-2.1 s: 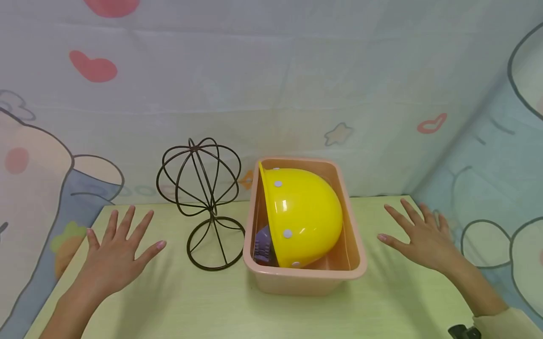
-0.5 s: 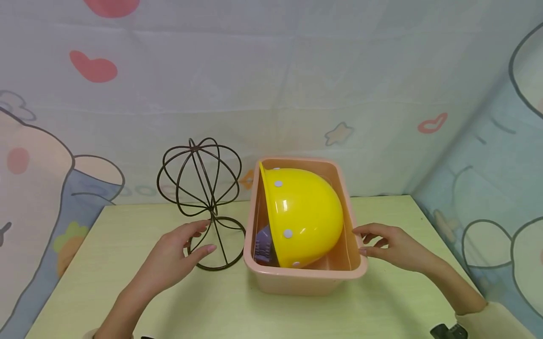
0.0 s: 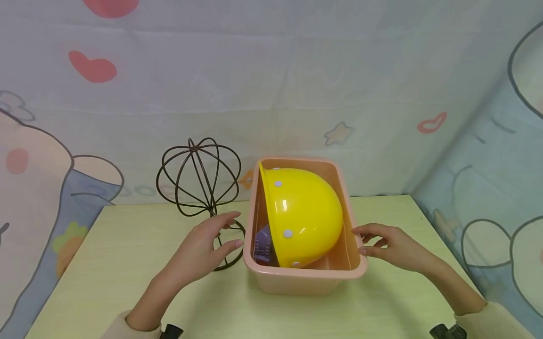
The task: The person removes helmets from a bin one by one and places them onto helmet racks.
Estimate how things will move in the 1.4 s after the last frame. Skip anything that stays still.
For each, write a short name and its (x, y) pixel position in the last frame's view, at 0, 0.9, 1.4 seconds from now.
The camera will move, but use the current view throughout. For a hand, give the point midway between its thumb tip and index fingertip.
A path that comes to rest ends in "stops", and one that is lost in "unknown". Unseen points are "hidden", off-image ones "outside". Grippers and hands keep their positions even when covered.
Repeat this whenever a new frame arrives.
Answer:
left hand: (241, 224) (268, 211) (273, 209)

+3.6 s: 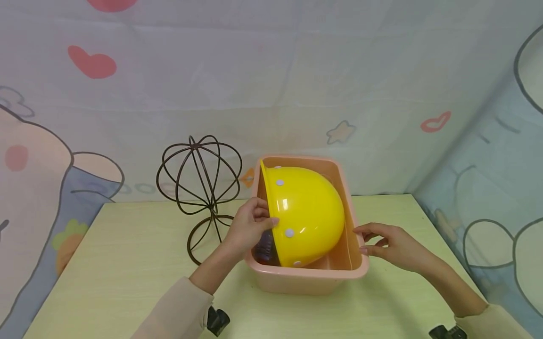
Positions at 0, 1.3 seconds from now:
left hand: (274, 211) (270, 200)

